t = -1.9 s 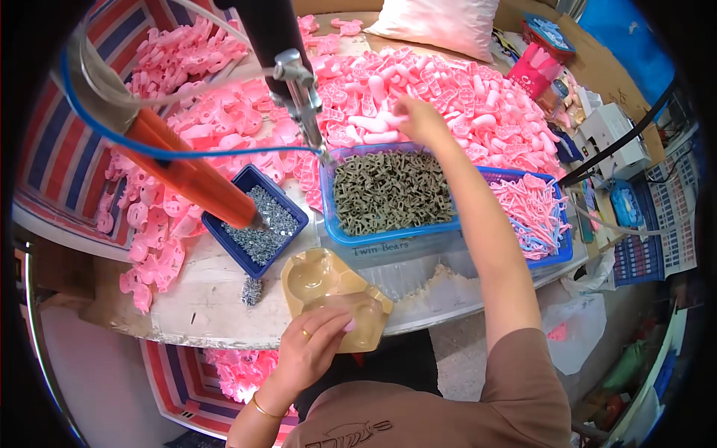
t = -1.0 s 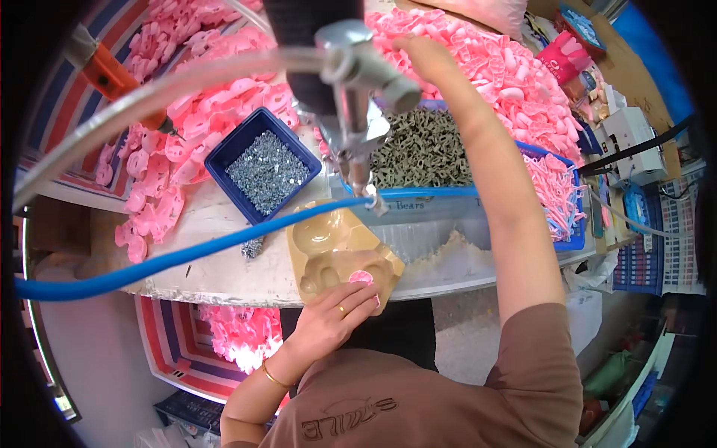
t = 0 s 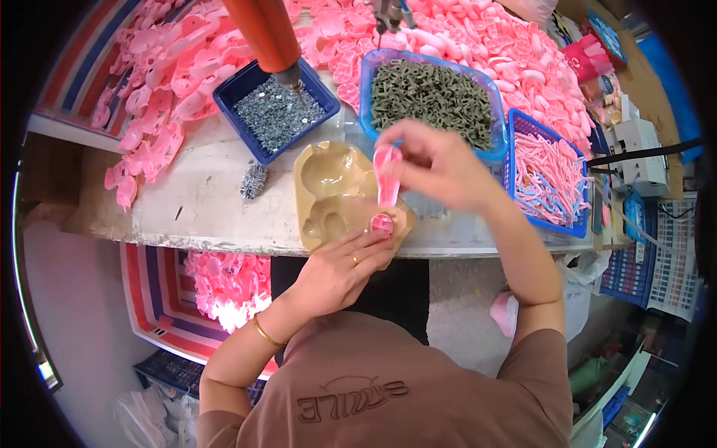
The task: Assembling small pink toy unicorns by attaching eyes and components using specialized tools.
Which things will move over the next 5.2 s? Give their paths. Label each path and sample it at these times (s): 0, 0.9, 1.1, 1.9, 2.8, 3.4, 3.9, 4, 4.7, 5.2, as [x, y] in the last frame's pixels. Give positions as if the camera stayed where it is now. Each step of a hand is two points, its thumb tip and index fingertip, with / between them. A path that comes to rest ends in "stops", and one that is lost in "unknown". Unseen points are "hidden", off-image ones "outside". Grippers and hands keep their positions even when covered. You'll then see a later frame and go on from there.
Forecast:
pink toy leg piece: [382, 227] [376, 253] stops
pink toy leg piece: [387, 175] [337, 237] [338, 239] [339, 252] stops
pink unicorn body shell: hidden [210, 75] [185, 76] [354, 200] stops
small gray plastic connector: hidden hidden hidden hidden hidden hidden hidden [443, 93] [409, 182] [390, 210]
left hand: [368, 272]/[390, 255] [183, 93]/[181, 88] [140, 119]/[147, 114] [342, 252]/[328, 187] [366, 246]/[368, 197] [360, 244]/[370, 204] [360, 247]/[367, 213] [359, 246]/[365, 214] [400, 189]/[397, 181] [383, 205]/[381, 198]
right hand: [386, 168]/[381, 152] [349, 235]/[351, 226] [354, 236]/[352, 226] [374, 250]/[358, 225] [387, 245]/[387, 210] [404, 202]/[406, 177] [440, 101]/[440, 89] [445, 100]/[447, 88] [424, 180]/[411, 169] [530, 167]/[528, 157]

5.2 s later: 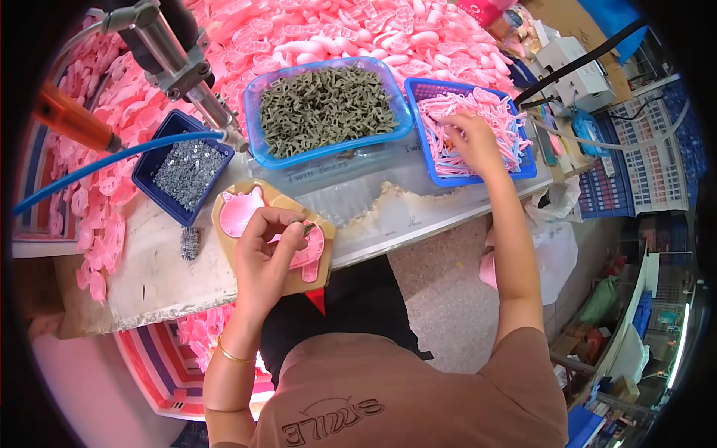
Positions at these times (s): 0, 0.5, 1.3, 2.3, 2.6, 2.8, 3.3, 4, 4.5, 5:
orange electric screwdriver: [71, 118] [71, 118] [71, 118] [71, 118] [71, 118] [71, 118] [71, 118] [144, 107] [165, 91] [170, 114]
small gray plastic connector: [306, 228] [305, 224] [292, 247] hidden hidden hidden hidden [259, 254] stops
thin pink rod with ring end: hidden [356, 192] [311, 240] [295, 245] [291, 246] [292, 242] [284, 247] [270, 255] stops
left hand: [297, 227]/[294, 221] [289, 215]/[298, 214] [281, 229]/[291, 234] [269, 273]/[263, 251] [278, 277]/[268, 256] unknown
right hand: [451, 127]/[445, 119] [376, 180]/[381, 171] [320, 238]/[312, 220] [288, 254]/[281, 245] [308, 246]/[305, 236] [307, 244]/[308, 235] [288, 241]/[290, 229] [127, 159]/[137, 117] [148, 149]/[150, 109] [152, 215]/[148, 179]

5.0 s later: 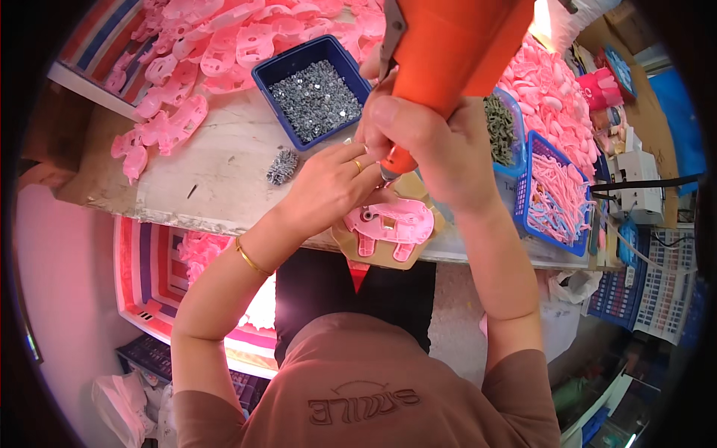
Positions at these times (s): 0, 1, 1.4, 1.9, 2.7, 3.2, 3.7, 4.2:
orange electric screwdriver: [448, 50] [506, 94] [490, 124] [499, 135] [377, 26] stops
black pneumatic screwdriver with metal feeder: [442, 55] [442, 55] [442, 55] [442, 55] [482, 44] [505, 39] [503, 112] [523, 64]
left hand: [385, 190]/[372, 179] [409, 231]/[407, 201] [397, 235]/[400, 213] [398, 234]/[401, 211] [377, 246]/[385, 223] [380, 248]/[387, 217] [382, 247]/[371, 230] [371, 244]/[375, 226]
right hand: [368, 116]/[360, 79] [430, 154]/[407, 122] [434, 164]/[424, 137] [431, 172]/[425, 152] [413, 105]/[396, 57] unknown

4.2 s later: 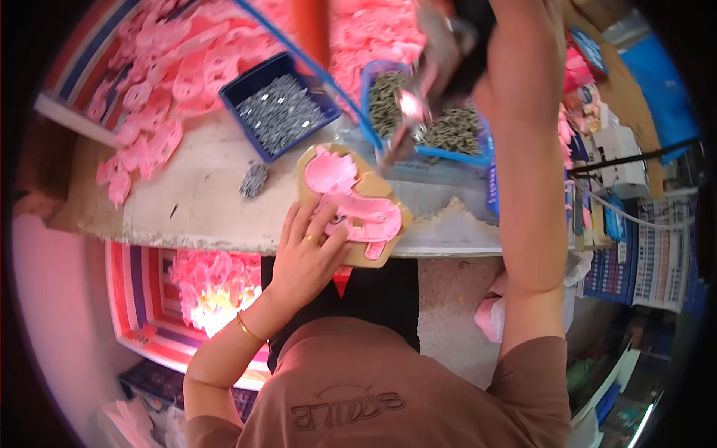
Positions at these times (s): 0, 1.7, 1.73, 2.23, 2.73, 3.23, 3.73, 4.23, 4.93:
black pneumatic screwdriver with metal feeder: [457, 47] outside stops
pink toy leg piece: hidden [431, 188] [428, 186] [386, 205] [376, 226] [378, 231] [375, 225] [372, 249] [372, 249]
pink toy leg piece: hidden hidden hidden hidden hidden [446, 68] [403, 158] [339, 233] [337, 238]
pink unicorn body shell: hidden hidden hidden hidden hidden hidden [161, 146] [161, 146] [147, 141]
left hand: [343, 247]/[344, 228] [411, 231]/[433, 205] [408, 232]/[428, 205] [374, 252]/[385, 225] [369, 266]/[379, 244] [367, 269]/[376, 246] [365, 265]/[377, 242] [341, 286]/[356, 274] [158, 177]/[152, 168]
right hand: [436, 3]/outside [431, 175]/[414, 174] [430, 163]/[414, 164] [410, 56]/[413, 48] [465, 74]/[454, 75] [444, 66]/[450, 71] [407, 147]/[403, 143] [334, 231]/[340, 218] [343, 230]/[343, 220]

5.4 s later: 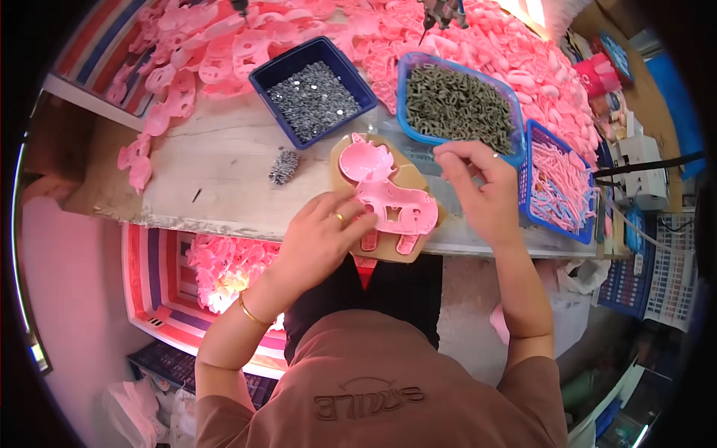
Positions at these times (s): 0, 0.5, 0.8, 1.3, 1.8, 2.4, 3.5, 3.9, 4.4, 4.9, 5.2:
small gray plastic connector: hidden hidden hidden hidden [478, 130] [447, 212] [431, 209] [421, 208] [419, 223] [378, 207] [367, 207]
thin pink rod with ring end: hidden hidden hidden hidden hidden hidden [475, 193] [448, 204] [431, 222] [386, 213] [377, 213]
left hand: [349, 236]/[370, 219] [387, 236]/[398, 194] [392, 237]/[396, 191] [387, 237]/[392, 189] [399, 227]/[409, 183] [429, 217]/[436, 203] [419, 196]/[421, 194] [416, 193]/[417, 198] [411, 200]/[416, 202] [343, 172]/[349, 165] [349, 200]/[351, 187]
right hand: [450, 158]/[443, 151] [424, 237]/[423, 202] [422, 239]/[418, 200] [483, 128]/[479, 120] [477, 128]/[475, 133] [537, 168]/[536, 163] [475, 191]/[487, 179] [443, 206]/[456, 201] [439, 222]/[440, 211] [390, 219]/[388, 206] [378, 218]/[378, 207]

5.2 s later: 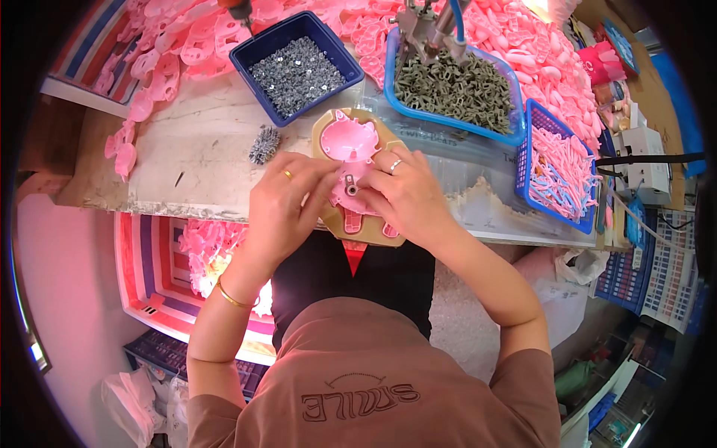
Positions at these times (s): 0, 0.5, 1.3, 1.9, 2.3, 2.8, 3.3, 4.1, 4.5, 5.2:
orange electric screwdriver: [237, 8] [237, 8] [237, 8] outside outside [404, 8] [427, 29] [500, 66] [483, 91] [468, 82]
pink unicorn body shell: [357, 175] [357, 175] [357, 175] [357, 175] [357, 175] [357, 175] [357, 175] [378, 179] stops
thin pink rod with ring end: [362, 192] [382, 194] [377, 192] [377, 192] [377, 192] [377, 192] [377, 192] [377, 192] hidden hidden
left hand: [330, 177]/[332, 163] [347, 219]/[356, 193] [331, 187]/[336, 164] [298, 105]/[292, 101] [301, 93]/[297, 97] [363, 161]/[363, 149] [372, 174]/[378, 165] [378, 196]/[386, 168] [380, 210]/[387, 192] [381, 212]/[387, 192]
right hand: [364, 197]/[363, 185] [396, 203]/[401, 193] [332, 86]/[342, 49] outside outside [317, 53]/[335, 29] [339, 74]/[340, 32] [403, 112]/[401, 69] [412, 134]/[414, 104] [397, 129]/[405, 101]

